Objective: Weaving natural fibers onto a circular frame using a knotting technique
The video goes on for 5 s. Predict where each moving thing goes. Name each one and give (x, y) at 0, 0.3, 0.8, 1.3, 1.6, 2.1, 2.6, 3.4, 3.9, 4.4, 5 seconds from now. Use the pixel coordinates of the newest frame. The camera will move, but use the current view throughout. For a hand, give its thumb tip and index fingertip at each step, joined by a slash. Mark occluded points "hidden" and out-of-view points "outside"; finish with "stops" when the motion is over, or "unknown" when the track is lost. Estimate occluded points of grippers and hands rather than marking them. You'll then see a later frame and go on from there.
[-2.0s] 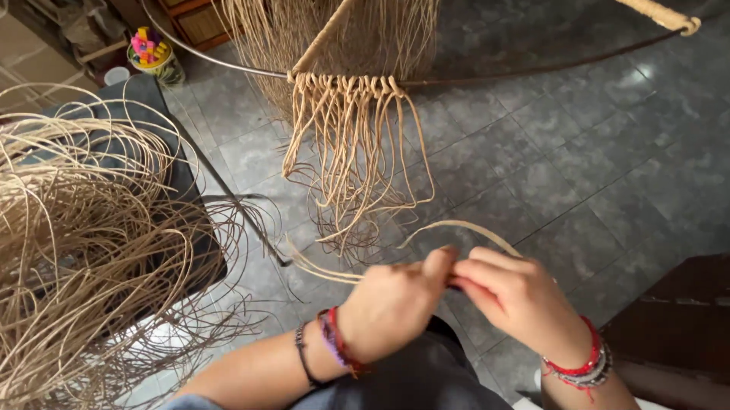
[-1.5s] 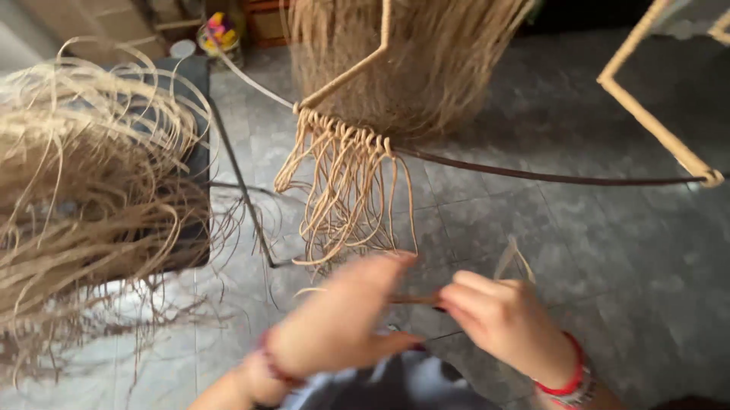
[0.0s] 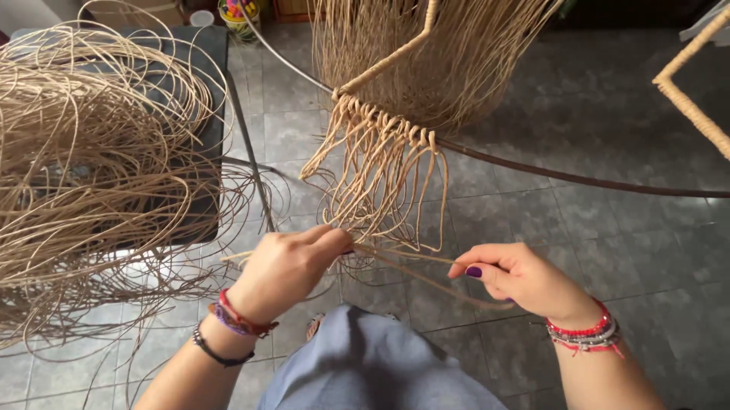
long tan fiber strand: (405, 262) (408, 275) (425, 264) (522, 213) (471, 170) (508, 229) (494, 199) (486, 197) (485, 207) (461, 213) (447, 214)
left hand: (341, 251)/(341, 254) (344, 246)/(340, 246) (351, 249)/(355, 241) (441, 306)/(427, 291) (472, 219)/(463, 160) (511, 307)/(493, 307) (521, 211)/(500, 171) (480, 206)/(505, 172) (439, 219)/(453, 173) (304, 179)/(344, 162) (424, 223)/(449, 179)
right hand: (474, 269)/(455, 277) (468, 299)/(472, 321) (487, 284)/(491, 290) (578, 219)/(569, 205) (501, 170)/(494, 172) (533, 286)/(489, 253) (520, 253)/(507, 235) (492, 241)/(478, 251) (491, 247)/(476, 250) (473, 237)/(457, 237) (444, 239)/(426, 246)

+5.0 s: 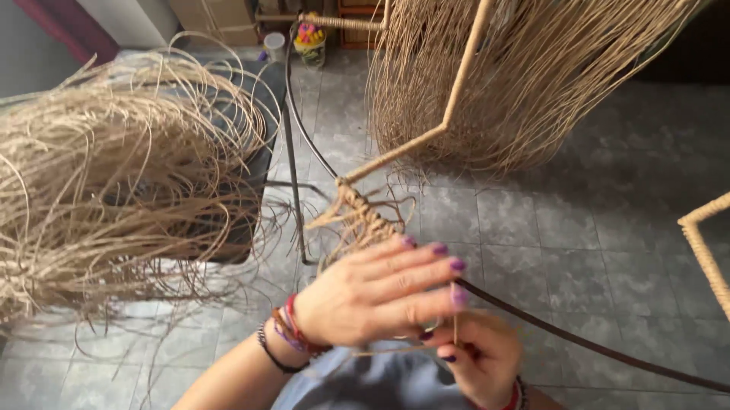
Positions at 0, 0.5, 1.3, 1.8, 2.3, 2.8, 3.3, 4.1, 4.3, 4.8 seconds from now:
long tan fiber strand: (455, 325) (447, 327) (457, 310) (422, 289) (407, 278) hidden hidden hidden hidden hidden
long tan fiber strand: hidden hidden hidden hidden hidden hidden hidden (112, 199) (130, 168) (135, 165)
left hand: (427, 336)/(460, 296) (418, 282)/(434, 316) (416, 162)/(406, 213) (380, 350)/(390, 366) (398, 329)/(391, 329) (391, 329)/(431, 326) (157, 299)/(171, 286) (47, 179)/(74, 159) (39, 158)/(60, 151) (48, 137)/(74, 120)
right hand: (447, 350)/(431, 342) (460, 349)/(475, 334) (465, 355)/(451, 348) (412, 356)/(418, 352) (451, 295)/(453, 289) (453, 312)/(443, 297) (222, 307)/(210, 297) (127, 191)/(148, 200) (170, 158)/(178, 152) (200, 167)/(208, 173)

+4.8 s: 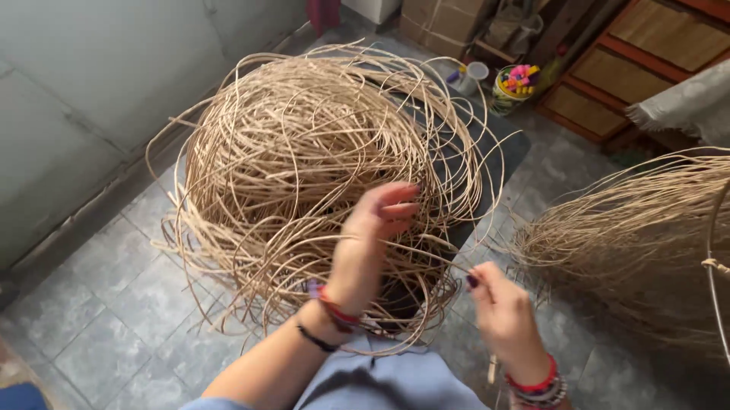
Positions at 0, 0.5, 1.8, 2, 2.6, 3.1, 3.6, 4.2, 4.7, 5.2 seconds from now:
long tan fiber strand: (428, 255) (465, 269) (457, 283) (461, 241) (454, 272) (506, 329) outside outside outside outside
left hand: (396, 210)/(415, 192) (468, 277)/(467, 273) (484, 287)/(487, 295) (398, 210)/(405, 217) (488, 274)/(490, 283) (478, 309)/(486, 322) (466, 338)/(468, 360) outside outside outside
right hand: (474, 283)/(471, 286) (491, 275)/(483, 278) (512, 300)/(498, 271) (573, 305)/(564, 273) (537, 302)/(532, 262) (530, 368)/(518, 337) outside outside outside outside

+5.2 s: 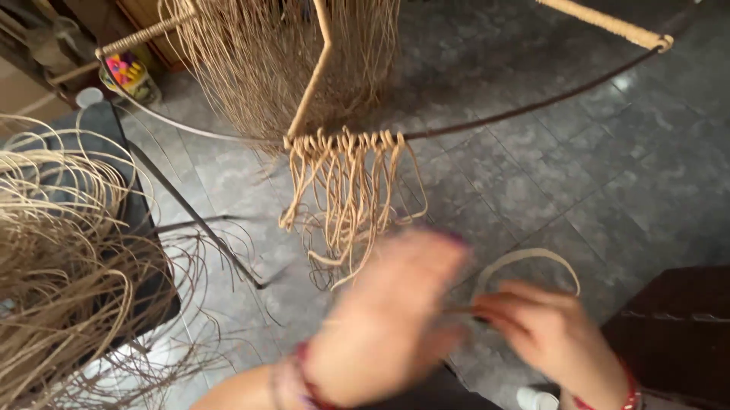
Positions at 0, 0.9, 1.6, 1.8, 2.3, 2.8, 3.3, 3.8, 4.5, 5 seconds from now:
long tan fiber strand: (465, 310) (449, 228) (403, 252) (436, 262) (416, 245) (426, 235) (485, 225) (424, 147) (452, 158) (438, 165)
left hand: (451, 313)/(447, 251) (405, 285)/(404, 281) (369, 300)/(353, 283) (443, 273)/(424, 229) (355, 272)/(358, 267) (358, 264)/(359, 258) (430, 271)/(411, 237) (446, 184)/(422, 150) (472, 164)/(465, 169) (425, 181)/(422, 182)
right hand: (491, 313)/(480, 300) (505, 206)/(502, 214) (459, 229)/(457, 232) (433, 257)/(446, 252) (477, 225)/(463, 236) (496, 219)/(487, 223) (532, 177)/(514, 174) (454, 145)/(441, 135) (469, 191)/(464, 193) (454, 190)/(442, 201)

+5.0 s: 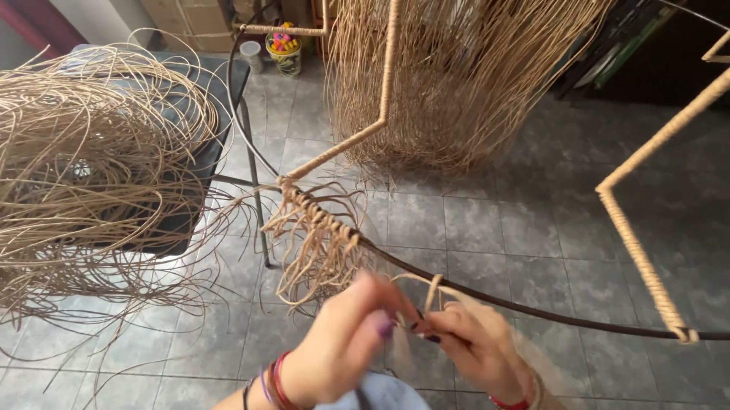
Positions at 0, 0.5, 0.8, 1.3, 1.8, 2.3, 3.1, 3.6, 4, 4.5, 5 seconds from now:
long tan fiber strand: (431, 296) (439, 306) (436, 310) (450, 312) (444, 316) (420, 291) (401, 298) (412, 285) (414, 278) (407, 290) (382, 294)
left hand: (390, 313)/(396, 307) (380, 303)/(386, 277) (267, 280)/(280, 259) (307, 260)/(309, 246) (285, 280)/(279, 255) (391, 336)/(409, 315) (336, 236)/(366, 258) (357, 212)/(387, 242) (373, 188)/(395, 219) (358, 344)/(376, 341) (343, 318)/(351, 342)
right hand: (439, 326)/(423, 327) (430, 325)/(423, 330) (435, 322)/(422, 329) (444, 325)/(430, 336) (437, 335)/(424, 339) (410, 338)/(398, 323) (425, 330)/(422, 315) (431, 315)/(426, 303) (432, 318)/(426, 309) (397, 324)/(387, 318) (425, 288)/(423, 274)

